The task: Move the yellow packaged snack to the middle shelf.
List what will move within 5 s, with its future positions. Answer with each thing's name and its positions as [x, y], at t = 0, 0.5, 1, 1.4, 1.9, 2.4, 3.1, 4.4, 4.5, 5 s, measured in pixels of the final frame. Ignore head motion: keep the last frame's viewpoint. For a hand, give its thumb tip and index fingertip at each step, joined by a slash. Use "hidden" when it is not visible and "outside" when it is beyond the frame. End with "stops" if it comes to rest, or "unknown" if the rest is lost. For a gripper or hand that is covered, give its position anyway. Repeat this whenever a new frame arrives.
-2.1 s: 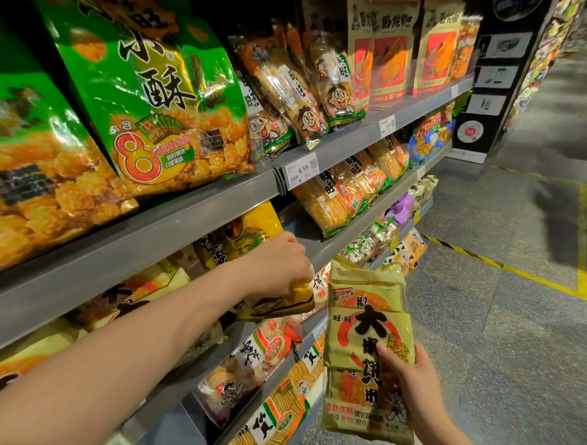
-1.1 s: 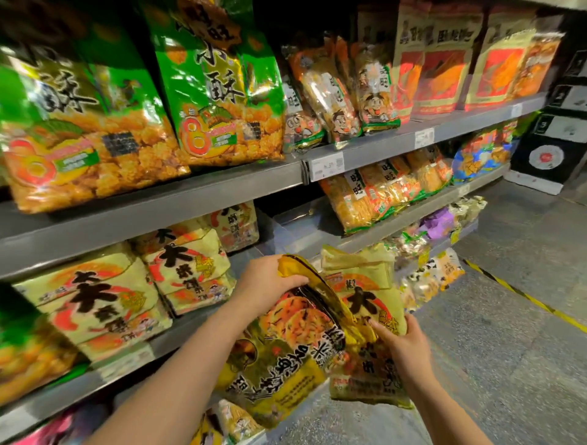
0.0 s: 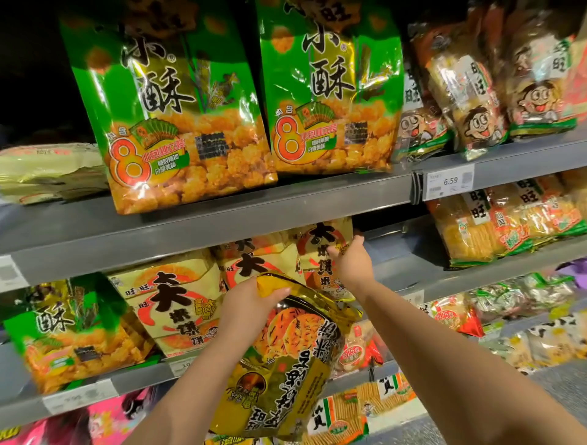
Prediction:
yellow seaweed rice cracker bag: [280, 362] [277, 365] [238, 422] [166, 421] [43, 429] outside outside outside outside outside
small green snack bag: [73, 332] [73, 332] [73, 332] [73, 332] [73, 332] [73, 332] [36, 348] [201, 426] [203, 403] [193, 396]
left hand: [287, 280]/[252, 268] [291, 285]/[263, 266] [265, 318]/[260, 312] [130, 381]/[92, 343] outside outside outside outside outside outside
right hand: [330, 248]/[350, 239] [313, 264]/[339, 239] [247, 361]/[251, 324] [191, 345]/[209, 325] [111, 392]/[132, 378] [81, 337]/[133, 296] [72, 326]/[84, 339] [224, 409]/[227, 411] [222, 381]/[231, 381] [196, 398]/[203, 390]

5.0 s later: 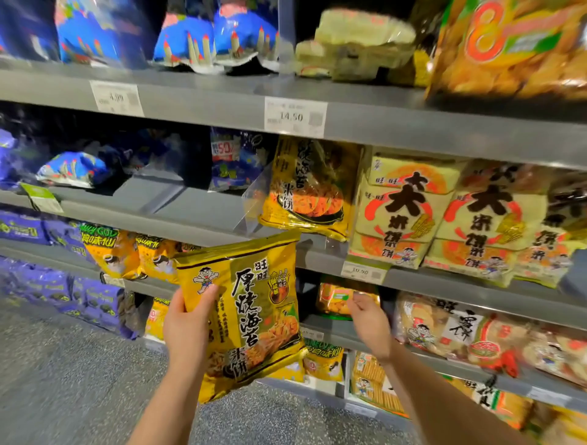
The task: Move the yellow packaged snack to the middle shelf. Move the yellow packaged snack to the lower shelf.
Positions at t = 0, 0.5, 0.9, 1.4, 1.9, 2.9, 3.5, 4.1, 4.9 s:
yellow seaweed rice cracker bag: [246, 314] [264, 260] [281, 215] [294, 197] [297, 201] [303, 193] [314, 198] stops
pale yellow rice cracker pack: [365, 29] [365, 29] [365, 29] [365, 29] [365, 29] [365, 29] [365, 29] [357, 25] outside
left hand: [219, 279]/[212, 278] [218, 214]/[218, 225] [244, 158]/[240, 182] [294, 188]/[274, 179] [291, 247]/[298, 215] [297, 224]/[300, 204] [307, 114]/[319, 121] [364, 39]/[340, 3] outside
right hand: [349, 301]/[350, 298] [301, 236]/[317, 222] [284, 215]/[344, 178] [307, 186]/[345, 181] [299, 246]/[309, 221] [310, 233]/[313, 209] [327, 114]/[315, 111] [376, 23]/outside outside

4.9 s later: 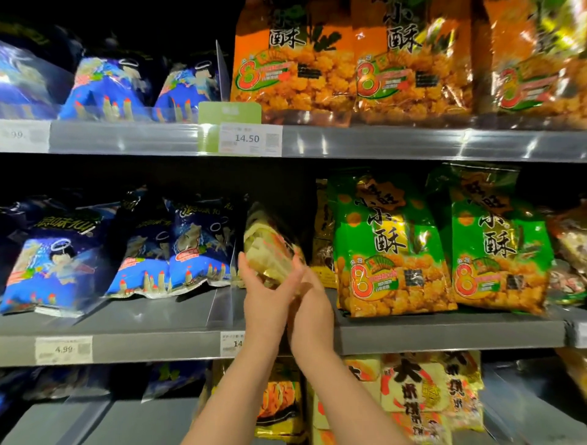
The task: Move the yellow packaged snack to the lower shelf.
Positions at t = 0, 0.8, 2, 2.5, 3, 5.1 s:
pale yellow rice cracker pack: [270, 248] [236, 246] [235, 259] [185, 345] [310, 436] hidden
pale yellow rice cracker pack: hidden [281, 275] [300, 259] [339, 321] [464, 434] hidden
left hand: [309, 264]/[248, 246] [252, 274]/[220, 260] [246, 284]/[220, 270] [202, 440]/[185, 416] outside unknown
right hand: [278, 273]/[280, 258] [283, 262]/[282, 273] [292, 279]/[290, 268] [347, 381]/[351, 359] outside unknown

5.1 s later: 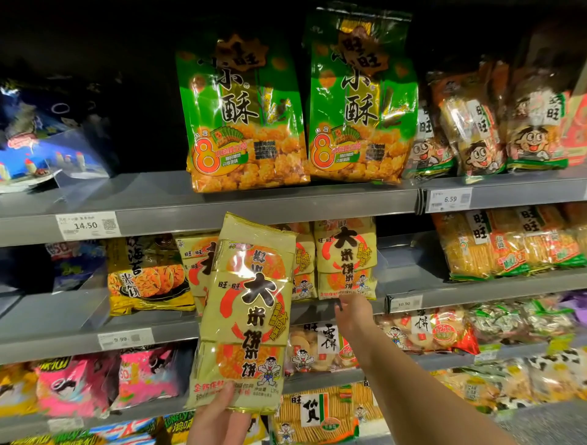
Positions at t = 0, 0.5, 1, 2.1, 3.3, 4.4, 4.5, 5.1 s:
pale yellow rice cracker pack: hidden hidden [263, 325] [291, 267] stops

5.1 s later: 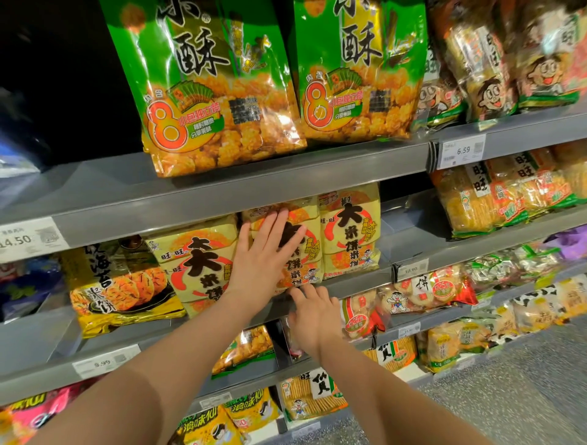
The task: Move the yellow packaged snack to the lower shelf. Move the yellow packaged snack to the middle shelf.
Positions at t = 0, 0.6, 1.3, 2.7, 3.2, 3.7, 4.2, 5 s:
yellow seaweed rice cracker bag: [121, 284] [121, 284] [121, 284] [121, 284] [109, 289] [74, 291] outside outside
large green snack bag: [206, 66] [206, 66] [206, 66] [206, 66] [206, 66] [206, 66] [206, 66] [122, 67]
left hand: [279, 268]/[298, 219] [286, 271]/[300, 224] [289, 312]/[278, 281] [86, 328]/[78, 312] [115, 308]/[96, 283] [82, 312]/[88, 297] [40, 179]/[49, 157] [70, 147]/[89, 155]
right hand: [292, 306]/[291, 290] [297, 315]/[299, 281] [309, 306]/[314, 272] [112, 305]/[131, 274] [115, 308]/[143, 271] [108, 297]/[113, 279] [135, 171]/[136, 152] [170, 130]/[199, 114]

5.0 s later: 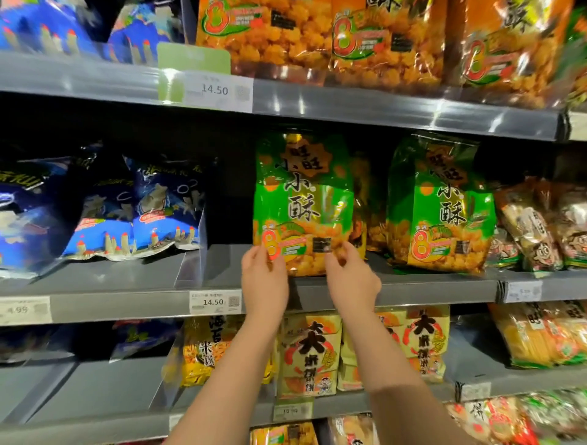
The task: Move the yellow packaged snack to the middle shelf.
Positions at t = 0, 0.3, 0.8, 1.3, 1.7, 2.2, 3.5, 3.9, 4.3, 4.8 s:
large green snack bag: [303, 204] [252, 201] [248, 205] [248, 205] [248, 205] [252, 202] [260, 202] [269, 203] [299, 206] [351, 208]
yellow seaweed rice cracker bag: [363, 206] [363, 206] [363, 206] [342, 210] [347, 203] [395, 226] [388, 237] [391, 238] [410, 237] [509, 248]
left hand: [276, 250]/[273, 253] [235, 255]/[225, 244] [307, 250]/[295, 227] [314, 240]/[316, 234] [304, 247]/[307, 242] [240, 255]/[232, 237] [249, 252]/[217, 241] [248, 250]/[238, 252] [277, 252]/[275, 243] [324, 246]/[317, 245]
right hand: [333, 249]/[344, 238] [273, 254]/[290, 238] [323, 252]/[332, 238] [332, 225]/[347, 232] [341, 219]/[354, 217] [393, 243]/[420, 241] [384, 258]/[412, 256] [387, 261]/[408, 255] [402, 264]/[426, 257] [496, 285]/[529, 275]

